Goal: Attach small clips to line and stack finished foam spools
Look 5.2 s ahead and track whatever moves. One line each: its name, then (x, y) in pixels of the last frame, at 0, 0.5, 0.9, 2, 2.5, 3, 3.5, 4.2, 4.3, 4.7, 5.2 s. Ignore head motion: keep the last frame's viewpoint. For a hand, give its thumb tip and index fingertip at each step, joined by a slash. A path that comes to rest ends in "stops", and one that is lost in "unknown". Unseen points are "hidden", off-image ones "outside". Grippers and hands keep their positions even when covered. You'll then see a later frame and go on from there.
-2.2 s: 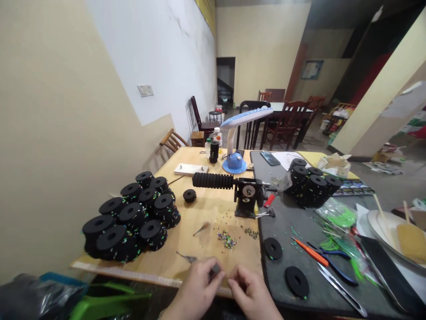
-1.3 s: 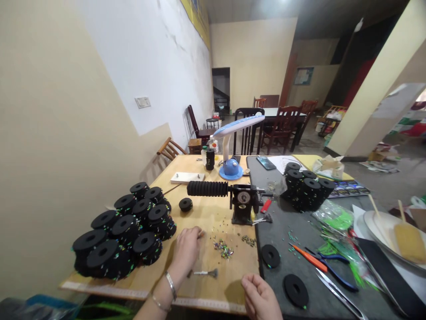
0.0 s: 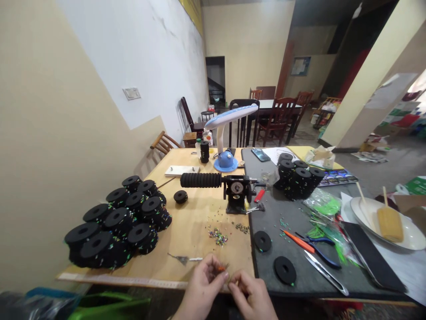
gray wire-loop bundle with orange stem: (222, 268) (221, 267) (223, 270) (218, 268) (218, 268) (218, 268) (219, 270) (222, 273) stops
left hand: (232, 274)/(220, 273) (232, 271)/(217, 275) (231, 275)/(220, 278) (230, 268)/(225, 274) (231, 268)/(226, 275) (230, 270)/(225, 275) (231, 272)/(227, 278) (235, 273)/(230, 282) (235, 275)/(229, 282) (236, 284)/(231, 283) (237, 282)/(231, 284)
right hand: (228, 283)/(230, 293) (235, 267)/(237, 280) (227, 269)/(228, 281) (232, 269)/(232, 280) (233, 268)/(234, 281) (230, 277)/(230, 290) (231, 275)/(233, 287) (239, 264)/(238, 275) (240, 263)/(240, 275) (240, 264)/(242, 278) (238, 267)/(239, 279)

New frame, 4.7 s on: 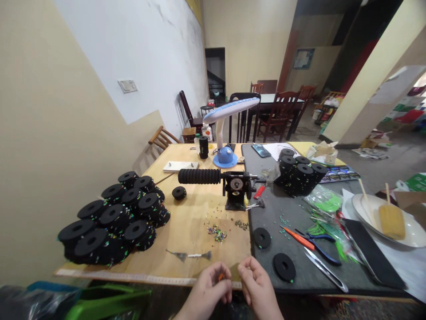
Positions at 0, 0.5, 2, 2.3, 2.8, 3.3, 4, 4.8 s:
gray wire-loop bundle with orange stem: (221, 275) (219, 272) (217, 271) (215, 263) (197, 254) (212, 272) (207, 263) (193, 222)
left hand: (235, 282)/(230, 280) (236, 279)/(230, 281) (232, 274)/(229, 280) (227, 263)/(225, 271) (210, 252)/(211, 256) (234, 278)/(228, 277) (226, 263)/(222, 270) (192, 231)/(198, 221)
right hand: (239, 262)/(241, 275) (237, 265)/(238, 277) (233, 267)/(234, 277) (230, 279)/(235, 286) (233, 274)/(239, 284) (230, 276)/(238, 288) (235, 281)/(232, 273) (233, 260)/(238, 270)

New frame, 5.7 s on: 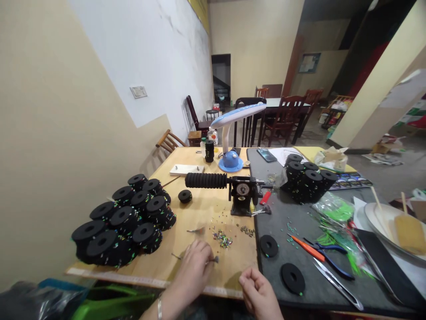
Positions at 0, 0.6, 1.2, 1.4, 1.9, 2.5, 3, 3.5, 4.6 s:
gray wire-loop bundle with white stem: (214, 260) (219, 274) (228, 280) (229, 279) (225, 279) stops
left hand: (208, 262)/(213, 264) (225, 273)/(216, 275) (234, 283)/(222, 286) (236, 284)/(223, 287) (235, 279)/(229, 284) (232, 277)/(227, 280) (233, 276)/(227, 280) (235, 276)/(228, 283) (234, 284)/(233, 291)
right hand: (241, 274)/(244, 285) (240, 275)/(241, 288) (234, 276)/(235, 287) (234, 275)/(235, 286) (235, 276)/(236, 287) (230, 286)/(234, 297) (228, 287)/(234, 298) (233, 282)/(236, 295) (237, 274)/(239, 287)

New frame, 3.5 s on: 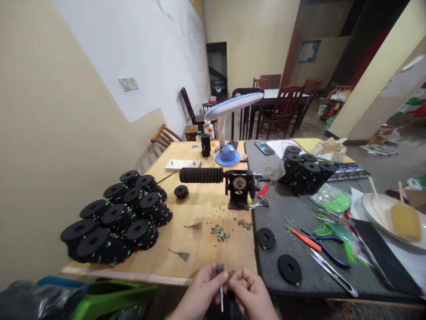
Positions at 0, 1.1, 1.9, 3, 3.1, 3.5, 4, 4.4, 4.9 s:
gray wire-loop bundle with white stem: (220, 273) (220, 275) (218, 276) hidden hidden (210, 273) (200, 266) (199, 269) (196, 270)
left hand: (231, 270)/(226, 276) (231, 278)/(230, 284) (231, 278)/(231, 284) unknown
right hand: (230, 276)/(233, 287) (234, 268)/(236, 280) (233, 270)/(234, 279) unknown

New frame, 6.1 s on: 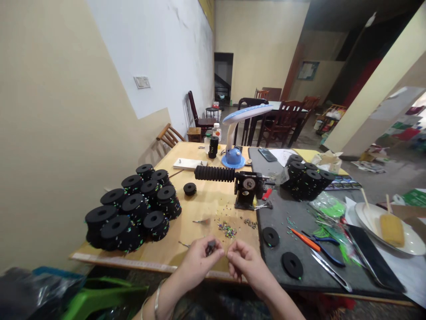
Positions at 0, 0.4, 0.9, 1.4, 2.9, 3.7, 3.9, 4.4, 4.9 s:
gray wire-loop bundle with white stem: (211, 246) (212, 245) (225, 262) (227, 266) (223, 265) stops
left hand: (225, 250)/(222, 255) (224, 250)/(224, 246) (232, 263)/(226, 262) (233, 265)/(228, 267) (237, 262)/(229, 269) (235, 266)/(229, 269) stops
right hand: (226, 249)/(230, 256) (245, 232)/(249, 240) (241, 253)/(243, 263) (240, 257)/(238, 267) (240, 264)/(239, 276) (235, 268)/(233, 281) stops

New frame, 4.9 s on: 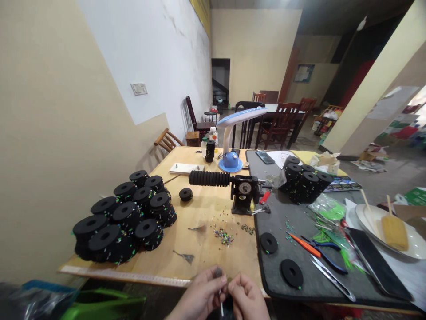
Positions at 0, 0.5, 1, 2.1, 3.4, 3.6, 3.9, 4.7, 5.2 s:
left hand: (229, 277)/(223, 281) (229, 277)/(223, 280) (230, 278)/(224, 283) (231, 276)/(224, 280) (232, 277)/(224, 281) (233, 277)/(225, 283) (233, 276)/(225, 284) (238, 284)/(229, 288) (236, 287)/(230, 291)
right hand: (228, 278)/(231, 292) (228, 278)/(232, 292) (231, 276)/(232, 291) (229, 278)/(231, 293) (229, 277)/(233, 292) (230, 276)/(233, 292) (232, 276)/(232, 289) (237, 268)/(236, 281) (240, 267)/(238, 278)

